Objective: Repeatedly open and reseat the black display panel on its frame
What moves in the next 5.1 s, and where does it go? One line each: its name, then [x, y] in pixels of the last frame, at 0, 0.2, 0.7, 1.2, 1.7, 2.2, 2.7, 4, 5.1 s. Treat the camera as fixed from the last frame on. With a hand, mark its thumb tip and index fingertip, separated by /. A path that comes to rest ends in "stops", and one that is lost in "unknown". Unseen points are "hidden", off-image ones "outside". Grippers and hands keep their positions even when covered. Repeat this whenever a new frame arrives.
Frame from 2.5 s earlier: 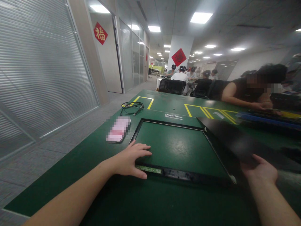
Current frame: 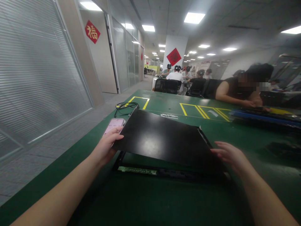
black display panel: [165, 138] [165, 139] [168, 141] [168, 143] [168, 142] [168, 142] [169, 143] [168, 143] [169, 146]
left hand: [126, 137]/[128, 131] [129, 138]/[130, 132] [131, 141]/[132, 134] [130, 143]/[133, 136] [132, 142]/[134, 136] [132, 142]/[134, 136] [132, 143]/[135, 136] [133, 144]/[133, 135] [132, 148]/[132, 144]
right hand: [214, 145]/[213, 144] [216, 145]/[215, 144] [218, 146]/[217, 146] [214, 147]/[214, 148] [213, 149]/[212, 150] stops

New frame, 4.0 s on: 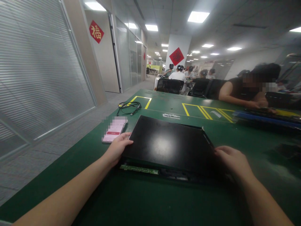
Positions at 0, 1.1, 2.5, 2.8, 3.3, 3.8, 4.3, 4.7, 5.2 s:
left hand: [135, 143]/[135, 134] [134, 147]/[134, 143] [133, 146]/[134, 142] [134, 146]/[135, 142] [137, 151]/[137, 140] [129, 163]/[140, 152] [133, 164]/[140, 158] [131, 163]/[138, 159] [130, 162]/[137, 160]

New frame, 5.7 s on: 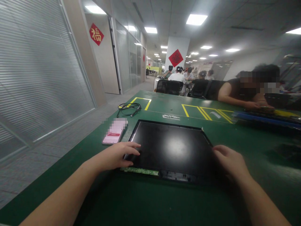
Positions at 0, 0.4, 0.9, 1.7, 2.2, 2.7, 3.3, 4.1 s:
left hand: [130, 164]/[140, 157] [131, 164]/[140, 156] [131, 164]/[140, 158] [128, 147]/[136, 142] [134, 143]/[138, 136] [137, 141]/[135, 134] [140, 146]/[138, 134] [140, 143]/[137, 132]
right hand: [214, 150]/[211, 151] [205, 155]/[200, 151] [205, 154]/[200, 152] [215, 153]/[213, 152] stops

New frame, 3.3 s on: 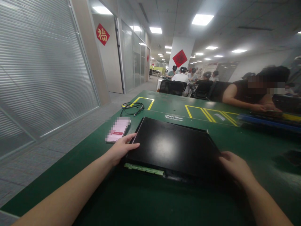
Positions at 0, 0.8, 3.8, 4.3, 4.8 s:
black display panel: [175, 145] [175, 144] hidden [242, 147] [241, 146]
left hand: [143, 145]/[140, 134] [143, 142]/[140, 131] [145, 160]/[148, 149] stops

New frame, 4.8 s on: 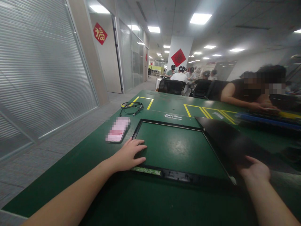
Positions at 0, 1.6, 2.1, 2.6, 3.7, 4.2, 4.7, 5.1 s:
black display panel: [239, 143] [223, 132] [187, 138] [164, 133] [171, 140] stops
left hand: [145, 159]/[149, 149] [142, 136]/[142, 134] [132, 131]/[138, 126] [122, 127]/[126, 120] [132, 139]/[135, 129] [139, 136]/[137, 130] [138, 138]/[136, 130] [138, 139]/[137, 131]
right hand: [242, 159]/[249, 155] [249, 150]/[255, 146] [240, 147]/[242, 145] unknown

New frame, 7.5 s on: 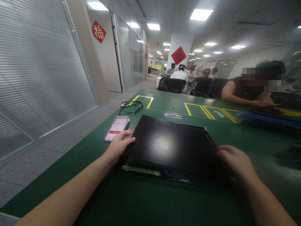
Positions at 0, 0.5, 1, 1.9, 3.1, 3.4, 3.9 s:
left hand: [138, 138]/[133, 134] [136, 145]/[134, 141] [135, 146]/[134, 142] [135, 146]/[135, 142] [136, 164]/[143, 150] [134, 164]/[144, 151] [135, 164]/[145, 154]

